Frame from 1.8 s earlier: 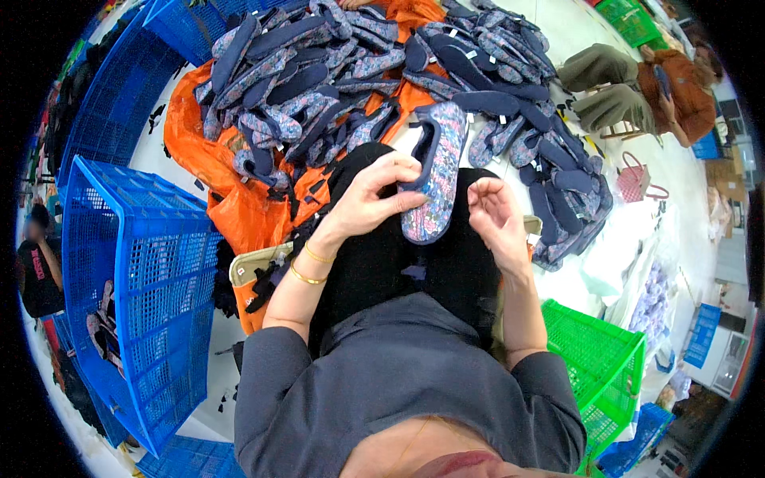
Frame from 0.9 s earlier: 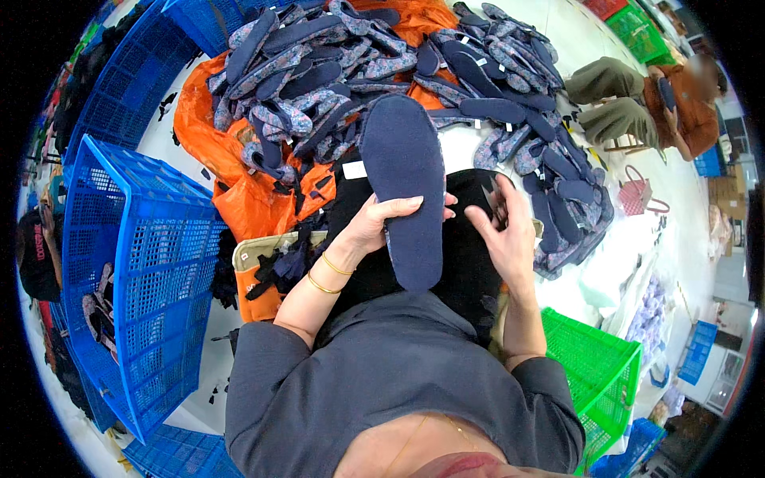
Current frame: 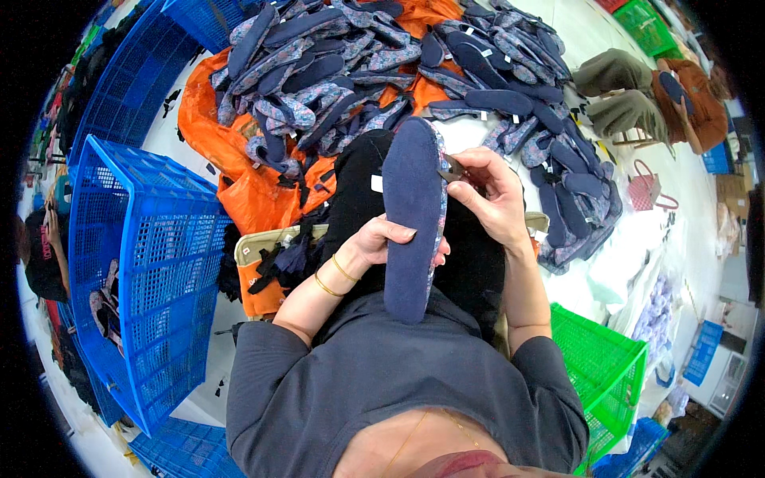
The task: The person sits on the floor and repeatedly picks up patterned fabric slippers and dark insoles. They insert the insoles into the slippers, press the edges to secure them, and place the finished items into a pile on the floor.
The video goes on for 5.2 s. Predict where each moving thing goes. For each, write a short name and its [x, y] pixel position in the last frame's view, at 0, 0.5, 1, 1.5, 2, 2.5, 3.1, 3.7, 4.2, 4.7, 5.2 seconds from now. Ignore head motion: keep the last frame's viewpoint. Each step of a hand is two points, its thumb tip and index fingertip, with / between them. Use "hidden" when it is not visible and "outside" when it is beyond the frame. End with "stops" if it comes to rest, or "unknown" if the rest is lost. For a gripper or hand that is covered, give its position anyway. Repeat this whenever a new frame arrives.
floral slipper with navy sole: [414, 217] [338, 88] hidden hidden hidden hidden hidden hidden hidden hidden hidden
floral slipper with navy sole: hidden hidden hidden [464, 224] [498, 217] [605, 229] [511, 284] [479, 277] [460, 244] [433, 269] [432, 269]
floral slipper with navy sole: hidden hidden hidden hidden [515, 219] [622, 242] [546, 276] [522, 312] stops
small dark thread snips: [454, 170] [563, 168] hidden hidden hidden hidden [575, 277] [521, 282] [502, 267] [482, 253] [506, 253]
left hand: [404, 233]/[440, 222] [306, 53]/[352, 49] [341, 103]/[344, 94] [344, 93]/[350, 86] [356, 99]/[362, 90] [483, 187]/[493, 170] [514, 278]/[511, 260] [470, 274]/[468, 269] [459, 257]/[457, 200] [413, 281]/[429, 277] [453, 271]/[456, 232]
right hand: [448, 185]/[454, 164] [550, 167]/[552, 154] [494, 250]/[497, 240] [468, 252]/[470, 250] [506, 246]/[512, 244] [609, 243]/[605, 238] [554, 277]/[551, 267] [483, 297]/[495, 263] [462, 274]/[476, 242] [451, 259]/[449, 247] [472, 250]/[470, 242]

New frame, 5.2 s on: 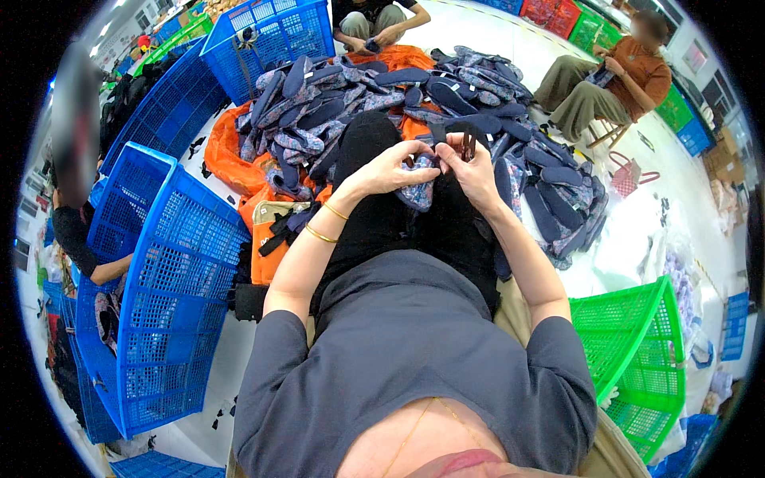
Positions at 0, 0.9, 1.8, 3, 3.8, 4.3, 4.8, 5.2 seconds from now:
floral slipper with navy sole: [417, 179] [412, 182] [413, 191] [411, 195] [406, 185] [428, 159] [439, 154] [454, 142]
small dark thread snips: [467, 147] [436, 166] [420, 165] [442, 188] [447, 180] hidden hidden hidden
left hand: [433, 175]/[431, 155] [408, 151]/[410, 149] [413, 154]/[415, 156] [410, 188]/[410, 183] [399, 176]/[402, 167] [422, 203]/[399, 150] [422, 201]/[416, 194] [381, 182]/[380, 179]
right hand: [440, 146]/[439, 146] [425, 177]/[430, 161] [424, 176]/[424, 166] [430, 192]/[431, 185] [438, 181]/[438, 181] [452, 154]/[430, 166] [464, 147]/[445, 159] [480, 138]/[464, 152]

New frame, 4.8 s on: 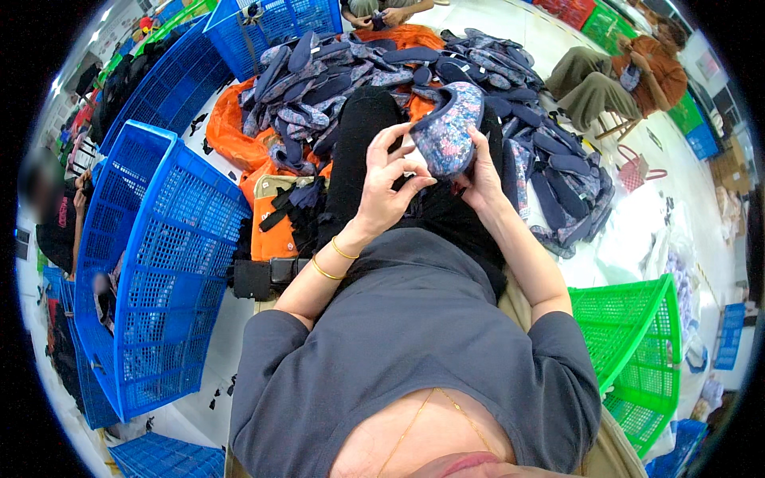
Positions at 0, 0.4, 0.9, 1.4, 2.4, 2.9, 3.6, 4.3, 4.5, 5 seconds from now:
floral slipper with navy sole: [448, 131] [465, 120] [435, 98] [409, 151] hidden hidden hidden hidden hidden hidden
floral slipper with navy sole: [514, 191] [514, 191] [514, 191] [514, 191] [506, 144] [415, 174] [422, 207] [419, 199] [419, 199] [423, 209]
small dark thread snips: hidden hidden hidden [463, 125] hidden hidden [485, 170] [493, 155] [474, 171] [455, 175]
left hand: [431, 178]/[424, 171] [388, 157]/[388, 154] [437, 109]/[400, 74] [394, 130]/[397, 107] [444, 92]/[457, 91] [415, 139]/[426, 134] [417, 196]/[432, 160] [431, 175]/[432, 175] [423, 166]/[426, 162] [434, 194]/[442, 177]
right hand: [475, 126]/[454, 138] [491, 118]/[474, 131] [435, 157]/[471, 117] [459, 139]/[463, 122] [514, 167]/[524, 136] [430, 193]/[430, 170] [460, 187]/[451, 167] [465, 151]/[454, 150] [441, 182]/[440, 171] [437, 167]/[444, 165]

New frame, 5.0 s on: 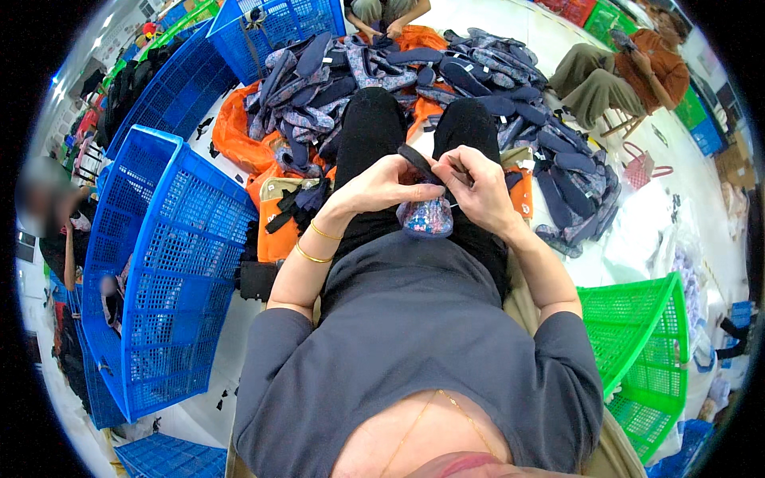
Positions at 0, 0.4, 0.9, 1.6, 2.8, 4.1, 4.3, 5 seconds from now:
floral slipper with navy sole: [426, 209] [421, 199] [429, 209] [432, 220] [436, 183] [417, 148] [420, 160] [323, 50]
small dark thread snips: [458, 174] [466, 148] [455, 180] [452, 190] hidden [447, 141] [510, 119] [546, 155]
left hand: [436, 194]/[444, 177] [426, 172]/[430, 166] [433, 171]/[431, 171] [447, 182]/[433, 184] [438, 162]/[446, 152] [426, 157]/[420, 109] [439, 142]/[440, 104] [432, 22]/[481, 52]
right hand: [440, 167]/[446, 165] [464, 163]/[467, 144] [450, 192]/[457, 176] [449, 207]/[456, 196] [454, 159]/[418, 180] [442, 147]/[451, 134] [505, 121]/[511, 114] [532, 155]/[534, 157]

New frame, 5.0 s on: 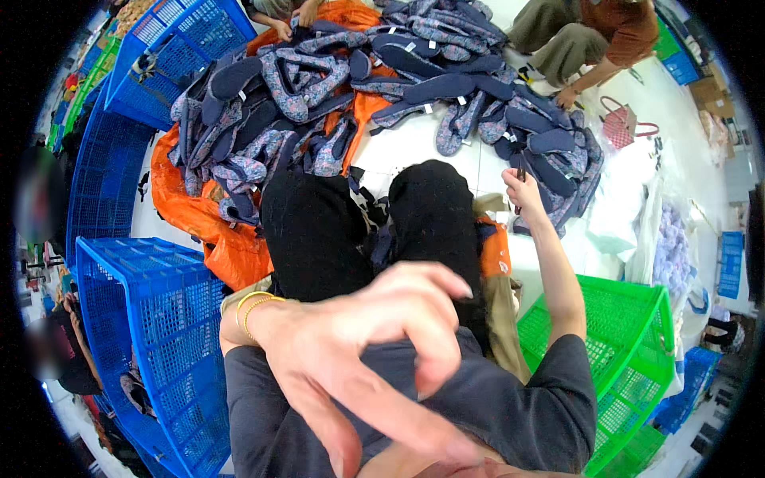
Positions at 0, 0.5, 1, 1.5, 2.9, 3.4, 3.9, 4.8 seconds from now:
floral slipper with navy sole: [440, 88] [425, 88] [425, 102] [419, 135] [451, 217] [450, 206] [451, 206] [444, 208]
small dark thread snips: [521, 172] hidden hidden hidden [465, 141] [472, 170] [469, 167] [500, 175]
left hand: outside/[416, 459] [304, 41]/[338, 52] [357, 120]/[367, 126] [425, 162]/[410, 125] [457, 209]/[436, 193] [450, 166]/[446, 155] [459, 164]/[457, 155] [419, 161]/[405, 151]
right hand: [504, 174]/[506, 175] [449, 97]/[442, 82] [455, 109]/[451, 100] [442, 152]/[428, 131] [433, 169]/[438, 166] [479, 181]/[471, 164] [464, 184]/[467, 165] [485, 206]/[480, 188]

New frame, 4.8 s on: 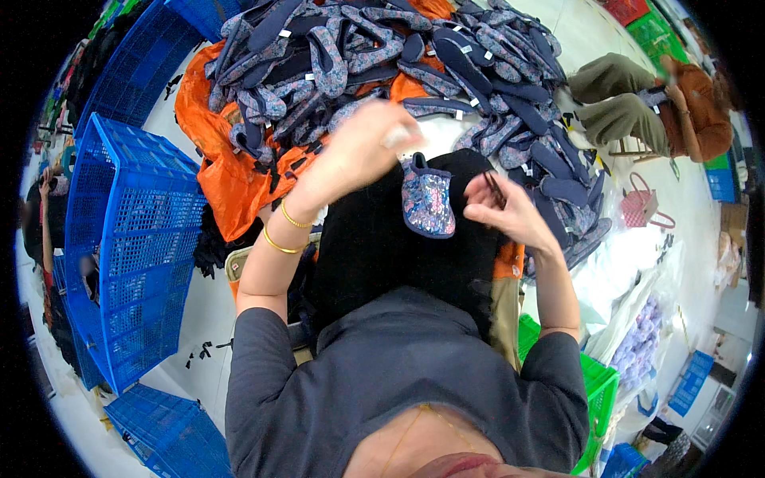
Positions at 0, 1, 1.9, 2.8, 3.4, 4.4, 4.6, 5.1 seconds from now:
floral slipper with navy sole: [427, 198] [437, 155] [401, 201] [400, 221] [319, 12] hidden hidden hidden
floral slipper with navy sole: hidden hidden hidden hidden hidden [515, 100] [454, 124] [425, 188]
small dark thread snips: [494, 189] hidden [506, 153] [454, 171] hidden [556, 147] [495, 145] [491, 163]
left hand: [418, 142]/[410, 130] [424, 234]/[411, 180] [398, 223]/[396, 191] [391, 236]/[407, 208] [305, 26]/[334, 30] [445, 324]/[549, 184] [443, 163]/[455, 104] [410, 210]/[409, 187]
right hand: [466, 211]/[470, 194] [440, 220]/[455, 181] [464, 144]/[469, 155] [444, 188]/[453, 167] [528, 167]/[526, 166] [539, 144]/[541, 142] [492, 153]/[495, 127] [467, 156]/[455, 152]

